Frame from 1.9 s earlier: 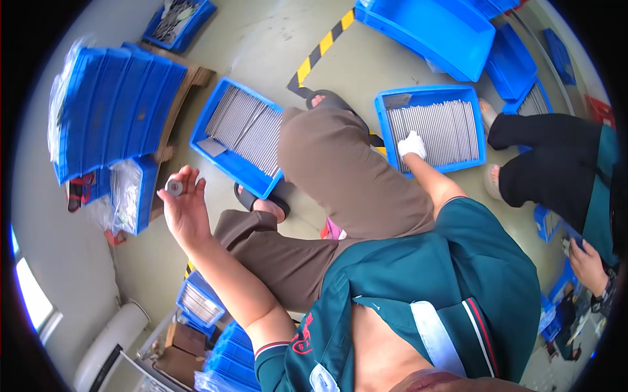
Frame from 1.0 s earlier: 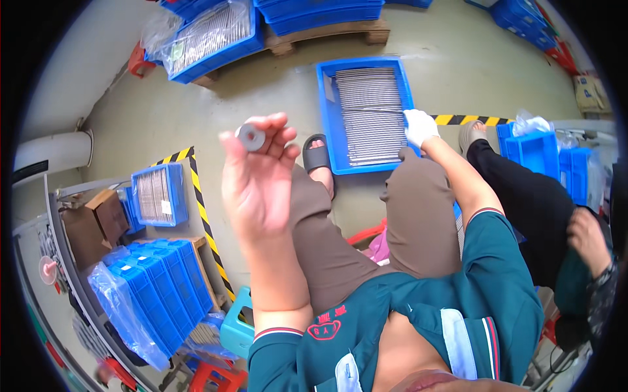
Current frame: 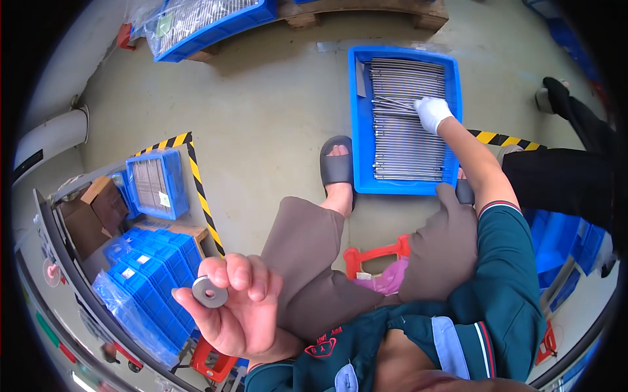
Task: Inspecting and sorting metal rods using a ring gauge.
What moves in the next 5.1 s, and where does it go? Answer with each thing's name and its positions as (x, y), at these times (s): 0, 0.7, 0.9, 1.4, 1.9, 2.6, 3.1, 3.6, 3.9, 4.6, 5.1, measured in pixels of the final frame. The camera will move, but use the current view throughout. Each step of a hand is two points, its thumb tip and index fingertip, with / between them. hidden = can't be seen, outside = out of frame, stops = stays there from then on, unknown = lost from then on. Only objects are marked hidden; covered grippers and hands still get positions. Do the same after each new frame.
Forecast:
small round metal ring gauge: (209, 292) (261, 285) (266, 290) (386, 290) (361, 182) (425, 214) (430, 235) (431, 238) (415, 228) (425, 248) (393, 219)
bundle of steel rods: (400, 106) (441, 136) (439, 138) (470, 131) (589, 295) (494, 219) (497, 220) (495, 223) (491, 221) (480, 238) (493, 246)
left hand: (168, 291)/(216, 282) (214, 282)/(281, 268) (218, 287)/(288, 275) (337, 286)/(425, 273) (326, 162)/(381, 174) (418, 209)/(438, 206) (435, 239)/(445, 217) (431, 249)/(440, 223) (421, 239)/(426, 207) (430, 263)/(443, 226) (394, 227)/(406, 196)
right hand: (426, 113)/(421, 110) (461, 143)/(461, 139) (462, 137)/(464, 135) (477, 149)/(484, 155) (540, 315)/(541, 299) (496, 255)/(501, 244) (497, 254)/(502, 241) (492, 257)/(495, 243) (493, 252)/(501, 243) (484, 264)/(490, 254) (497, 271)/(490, 267)

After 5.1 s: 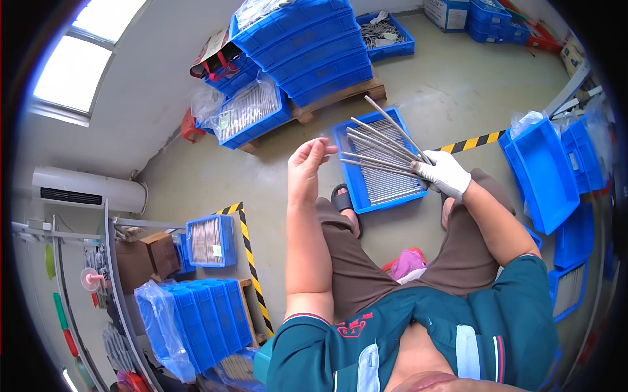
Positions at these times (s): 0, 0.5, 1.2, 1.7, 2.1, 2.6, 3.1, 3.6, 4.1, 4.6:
small round metal ring gauge: (323, 146) (338, 152) (308, 154) (336, 157) stops
bundle of steel rods: (394, 152) (388, 167) (386, 170) (386, 168) (384, 167) (384, 168) (383, 177) (381, 179) (381, 189) (380, 196)
left hand: (319, 142)/(327, 140) (337, 157)/(341, 148) (309, 154)/(317, 148) (331, 150)/(342, 152) (336, 155)/(342, 155) (342, 159)/(346, 154) (336, 154)/(342, 152) (340, 160)/(343, 154) (336, 153)/(343, 151) (339, 163)/(344, 152)
right hand: (411, 164)/(419, 175) (405, 179)/(413, 189) (406, 183)/(417, 194) (405, 174)/(414, 183) (405, 177)/(415, 180) (404, 177)/(411, 181) (404, 185)/(413, 184) (402, 188)/(412, 189) (402, 194)/(412, 194) (402, 200)/(412, 201)

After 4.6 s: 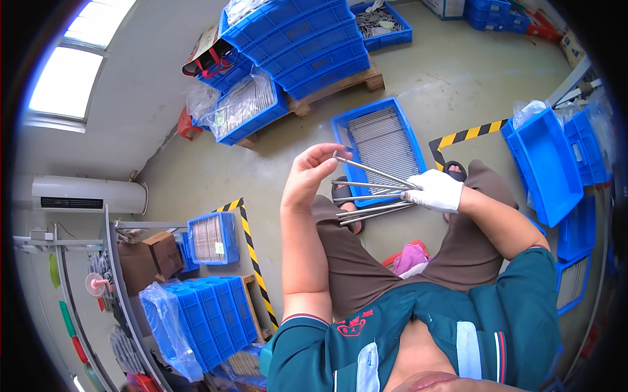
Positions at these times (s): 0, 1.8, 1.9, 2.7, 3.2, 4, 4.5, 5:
small round metal ring gauge: (335, 156) hidden hidden (347, 139) (342, 141) (348, 148) (348, 151) (322, 145)
bundle of steel rods: (381, 192) (398, 163) (399, 158) (423, 117) (400, 139) (397, 139) (396, 142) (398, 136)
left hand: (337, 161)/(342, 148) (389, 150)/(391, 141) (383, 149)/(387, 135) (342, 134)/(353, 132) (332, 135)/(354, 132) (348, 149)/(351, 143) (350, 153)/(351, 147) (326, 144)/(331, 141)
right hand: (404, 196)/(413, 196) (407, 179)/(405, 192) (409, 174)/(409, 189) (429, 143)/(429, 152) (418, 158)/(424, 157) stops

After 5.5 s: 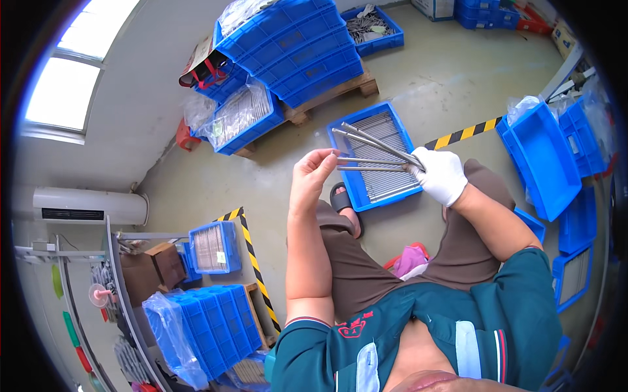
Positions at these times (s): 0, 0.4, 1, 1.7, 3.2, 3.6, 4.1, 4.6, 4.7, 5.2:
small round metal ring gauge: (335, 157) (340, 158) (334, 157) (335, 167) (322, 160) (328, 157) (332, 160) (320, 152) (331, 155) (337, 162)
bundle of steel rods: (383, 153) (384, 154) (381, 170) (376, 175) (379, 167) (376, 177) (378, 181) (379, 188) (378, 191) (376, 199)
left hand: (336, 158)/(337, 150) (342, 161)/(342, 150) (335, 160)/(339, 153) (340, 171)/(343, 157) (320, 158)/(325, 154) (330, 157)/(336, 153) (335, 163)/(339, 155) (319, 154)/(325, 148) (330, 155)/(336, 149) (339, 166)/(344, 156)
right hand: (407, 166)/(418, 163) (407, 168)/(415, 164) (401, 182)/(412, 194) (399, 188)/(407, 193) (405, 178)/(416, 178) (400, 185)/(415, 184) (399, 187)/(413, 190) (401, 193)/(412, 193) (400, 196)/(411, 195) (397, 202)/(407, 204)

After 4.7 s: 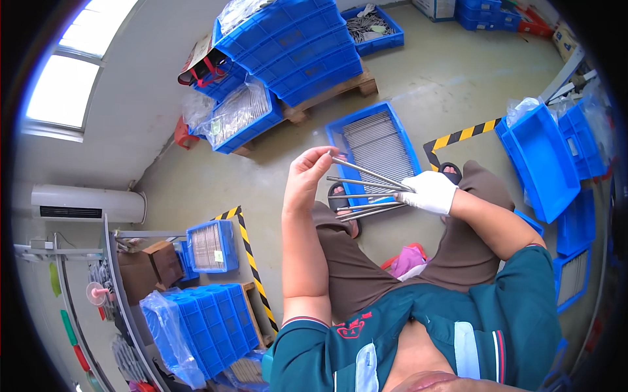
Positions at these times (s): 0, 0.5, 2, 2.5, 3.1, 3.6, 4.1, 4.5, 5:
small round metal ring gauge: (330, 155) (335, 162) (354, 131) (350, 137) (349, 135) (348, 136) (349, 136) (346, 138) (346, 141)
bundle of steel rods: (376, 191) (374, 200) (541, 223) (508, 251) (501, 250) hidden hidden hidden hidden
left hand: (328, 155)/(334, 149) (337, 166)/(343, 156) (338, 125)/(360, 126) (340, 128)/(354, 134) (340, 127)/(353, 133) (340, 128)/(354, 133) (340, 128)/(355, 134) (338, 130)/(352, 136) (338, 133)/(352, 138)
right hand: (398, 196)/(409, 196) (395, 203)/(405, 205) (542, 198)/(540, 210) (508, 238)/(512, 246) (497, 252)/(509, 256) (504, 259)/(512, 262) (505, 263)/(504, 263) (498, 260)/(497, 261) (498, 263)/(499, 263)

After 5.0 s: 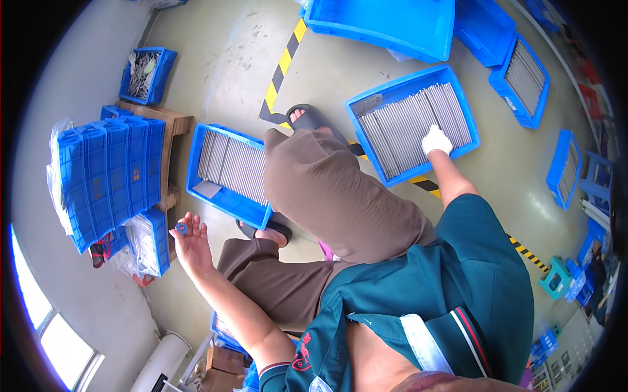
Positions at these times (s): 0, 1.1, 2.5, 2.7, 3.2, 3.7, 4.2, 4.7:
small round metal ring gauge: (182, 228) (168, 269) (175, 314) (175, 314) (174, 305) (164, 289) (162, 261) (173, 249)
bundle of steel rods: hidden hidden (233, 159) (231, 159) (248, 149) (220, 174) (173, 206) (183, 212)
left hand: (171, 233)/(183, 219) (162, 280)/(169, 262) (172, 324)/(174, 307) (172, 322)/(173, 305) (169, 313)/(170, 294) (160, 296)/(162, 280) (156, 268)/(159, 251) (174, 253)/(173, 241)
right hand: (431, 134)/(433, 132) (290, 61)/(292, 56) (235, 143)/(238, 142) (229, 144)/(234, 141) (246, 136)/(247, 132) (230, 172)/(241, 157) (192, 206)/(194, 189) (201, 207)/(205, 188)

